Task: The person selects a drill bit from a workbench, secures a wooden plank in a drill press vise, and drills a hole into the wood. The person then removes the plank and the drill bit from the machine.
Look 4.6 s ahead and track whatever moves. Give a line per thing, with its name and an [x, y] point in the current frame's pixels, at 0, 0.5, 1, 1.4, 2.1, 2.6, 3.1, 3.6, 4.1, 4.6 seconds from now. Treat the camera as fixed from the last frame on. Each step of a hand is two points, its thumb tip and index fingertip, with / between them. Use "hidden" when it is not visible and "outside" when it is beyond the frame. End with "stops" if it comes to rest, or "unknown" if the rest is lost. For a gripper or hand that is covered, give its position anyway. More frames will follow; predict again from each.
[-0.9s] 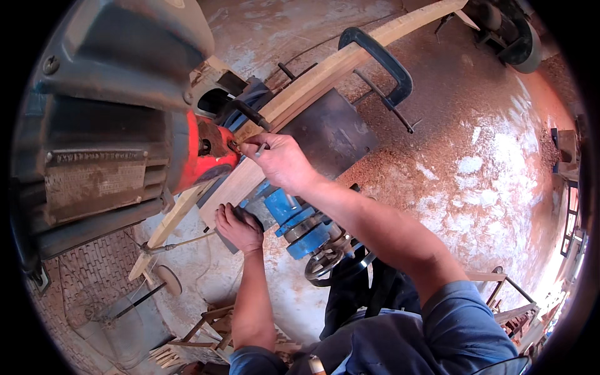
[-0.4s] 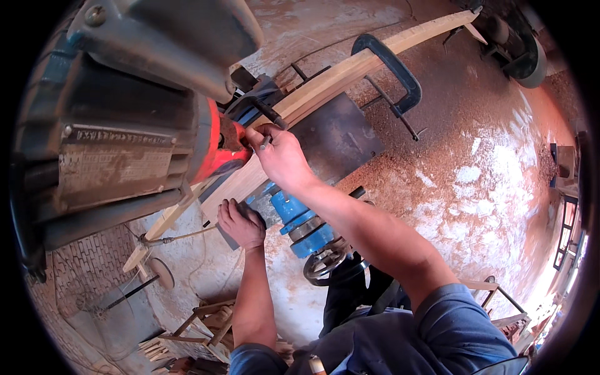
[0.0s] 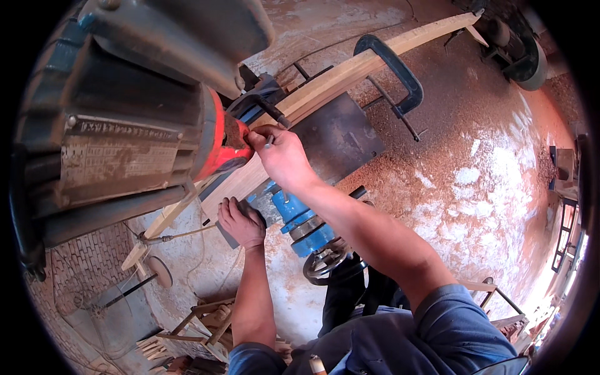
L-shaped metal hex key: [269, 142] [263, 142] [280, 148] [305, 140] [258, 144] [253, 138] [278, 142] [285, 142] stops
right hand: [252, 131]/[253, 139] [248, 131]/[254, 142] [266, 145]/[271, 149] [298, 143]/[299, 153] [262, 130]/[259, 139] [260, 133]/[254, 134] [286, 152]/[298, 161] [290, 152]/[305, 173] [292, 146]/[304, 170] [288, 149]/[293, 161]

